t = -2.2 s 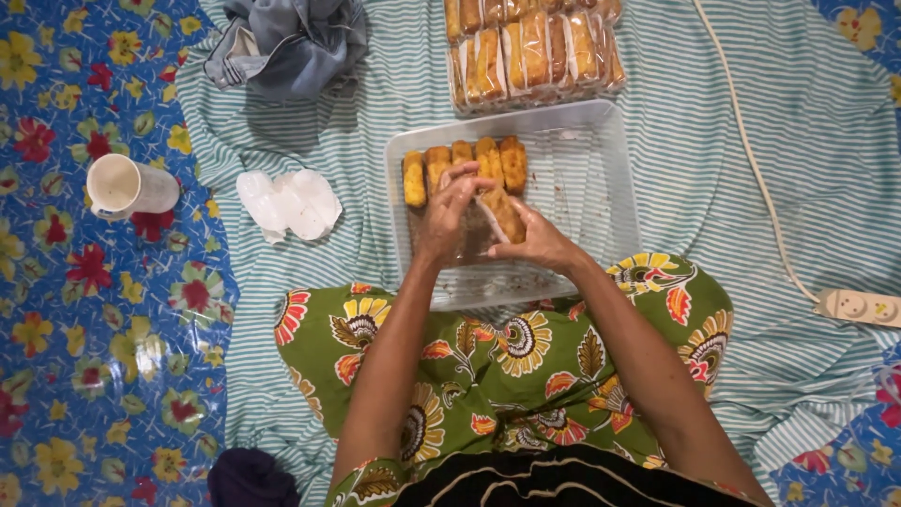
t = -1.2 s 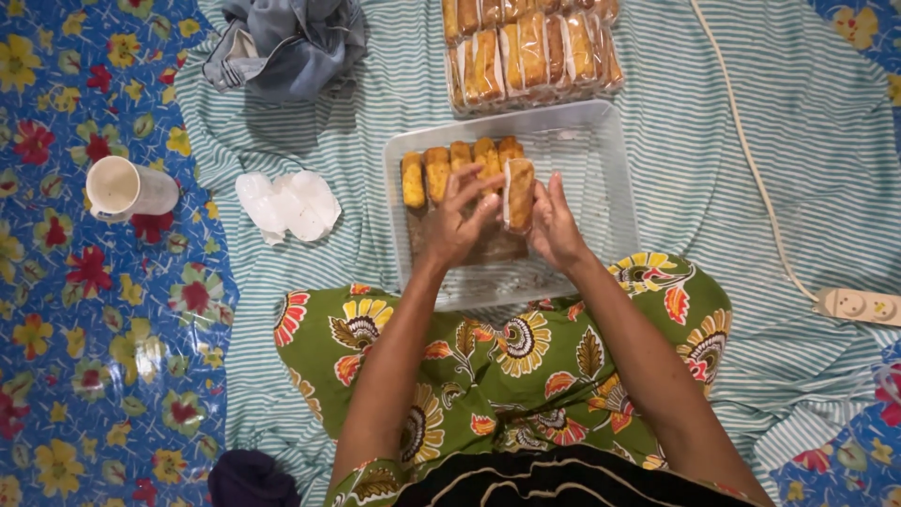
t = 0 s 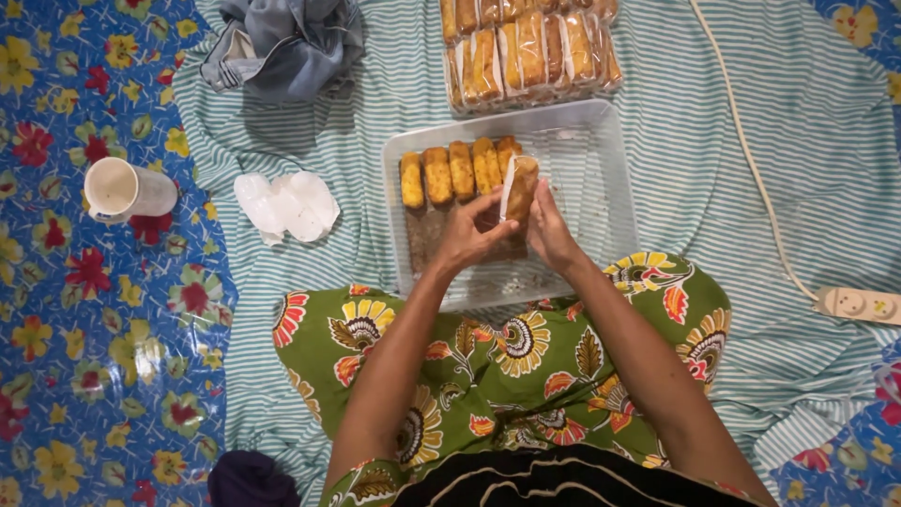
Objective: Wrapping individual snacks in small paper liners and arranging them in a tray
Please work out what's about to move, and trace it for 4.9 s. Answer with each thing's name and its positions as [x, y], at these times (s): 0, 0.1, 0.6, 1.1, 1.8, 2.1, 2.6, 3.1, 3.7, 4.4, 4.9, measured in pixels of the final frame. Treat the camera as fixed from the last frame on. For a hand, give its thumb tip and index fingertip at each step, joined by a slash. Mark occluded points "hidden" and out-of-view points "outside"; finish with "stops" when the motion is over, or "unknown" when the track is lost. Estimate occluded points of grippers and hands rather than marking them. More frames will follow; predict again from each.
golden fried snack in a clear wrapper with white liner: [518, 193] [517, 194] [510, 198] [518, 204] [515, 205] [517, 208] [518, 207] [520, 210] [508, 194] [508, 201] [513, 211]
left hand: [517, 224]/[508, 191] [515, 224]/[506, 191] [512, 224]/[500, 189] [517, 230]/[504, 191] [514, 227]/[513, 208] [515, 230]/[516, 212] [513, 229]/[516, 212] [514, 234]/[518, 216] [506, 216]/[505, 198] [507, 220]/[503, 192] [513, 231]/[512, 203]
right hand: [543, 181]/[501, 171] [539, 181]/[495, 174] [529, 176]/[517, 176] [523, 186]/[528, 168] [536, 179]/[532, 161] [539, 175]/[534, 170] [559, 166]/[545, 163] [544, 173]/[540, 172] [538, 176]/[539, 173] [511, 190]/[512, 176] [526, 177]/[520, 169]

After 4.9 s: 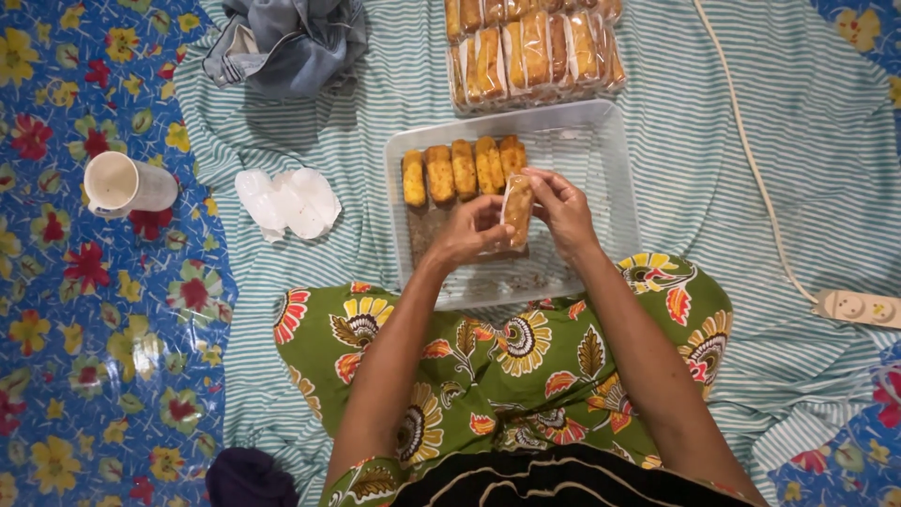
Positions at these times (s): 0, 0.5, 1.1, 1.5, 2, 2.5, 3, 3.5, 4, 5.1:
right hand: [531, 178]/[524, 169] [527, 182]/[530, 166] [545, 171]/[537, 167] [532, 178]/[530, 169] [516, 196]/[530, 172] [529, 182]/[534, 170] [526, 184]/[532, 174] [516, 193]/[529, 176] [535, 178]/[531, 173] [521, 188]/[532, 173]

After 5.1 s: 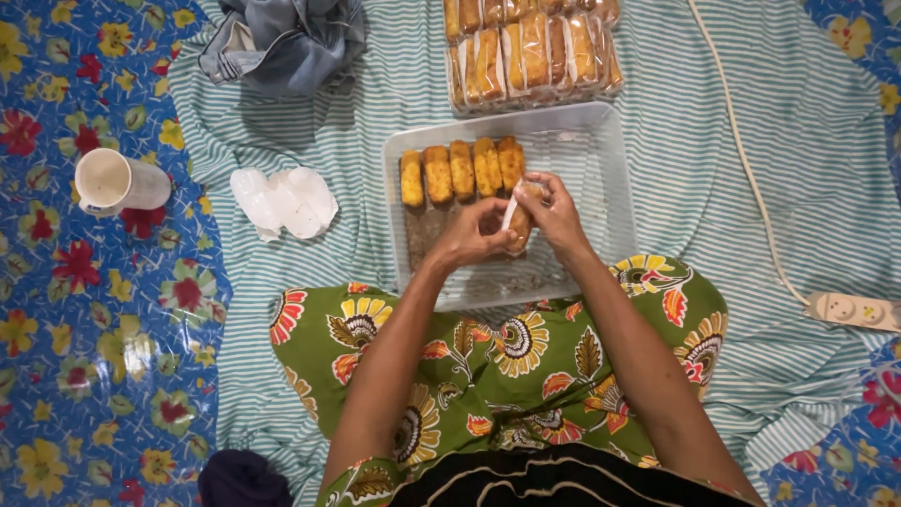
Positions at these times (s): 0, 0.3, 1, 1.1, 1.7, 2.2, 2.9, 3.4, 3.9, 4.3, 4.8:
golden fried snack in a clear wrapper with white liner: [521, 217] [521, 216] [519, 217] [520, 215] [519, 218] [517, 205] [509, 187] [510, 193] [512, 196] [516, 201] [520, 215]
left hand: [518, 235]/[517, 205] [519, 237]/[517, 206] [520, 235]/[517, 204] [520, 236]/[517, 205] [521, 239]/[519, 206] [512, 227]/[508, 196] [504, 209]/[496, 183] [506, 213]/[500, 185] [510, 216]/[506, 189] [512, 223]/[511, 193] [516, 235]/[519, 204]
right hand: [519, 189]/[530, 173] [536, 179]/[534, 175] [524, 182]/[531, 174] [533, 178]/[533, 175] [522, 186]/[531, 175] [509, 199]/[526, 179] [504, 204]/[515, 181] [530, 181]/[517, 182] [525, 180]/[521, 179] [533, 172]/[530, 162] [545, 173]/[537, 177]

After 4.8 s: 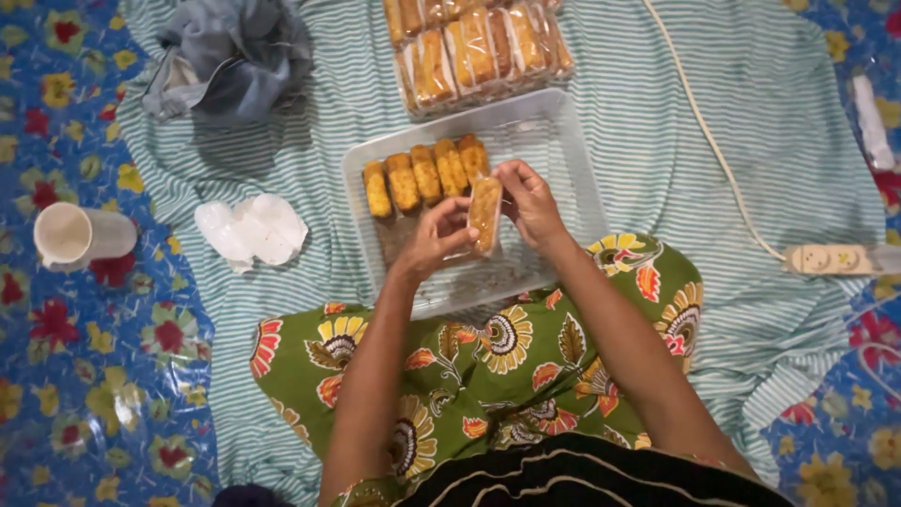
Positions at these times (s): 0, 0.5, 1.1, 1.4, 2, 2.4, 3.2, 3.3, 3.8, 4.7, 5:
golden fried snack in a clear wrapper with white liner: [484, 214] [482, 212] [469, 199] [479, 206] [466, 196] [478, 213] [483, 218] [482, 217] [477, 208] [484, 213] [485, 215]
left hand: [481, 236]/[480, 204] [480, 233]/[479, 202] [472, 221]/[468, 194] [481, 229]/[477, 199] [467, 214]/[456, 191] [476, 229]/[471, 203] [480, 235]/[477, 207] [481, 235]/[477, 208] [475, 227]/[468, 199] [486, 234]/[481, 208] [485, 233]/[480, 208]
right hand: [504, 169]/[497, 173] [494, 171]/[491, 169] [485, 177]/[486, 165] [488, 176]/[485, 173] [474, 190]/[479, 178] [485, 179]/[489, 172] [482, 186]/[490, 173] [487, 182]/[491, 174] [474, 195]/[482, 178] [489, 179]/[496, 171] [482, 184]/[496, 169]

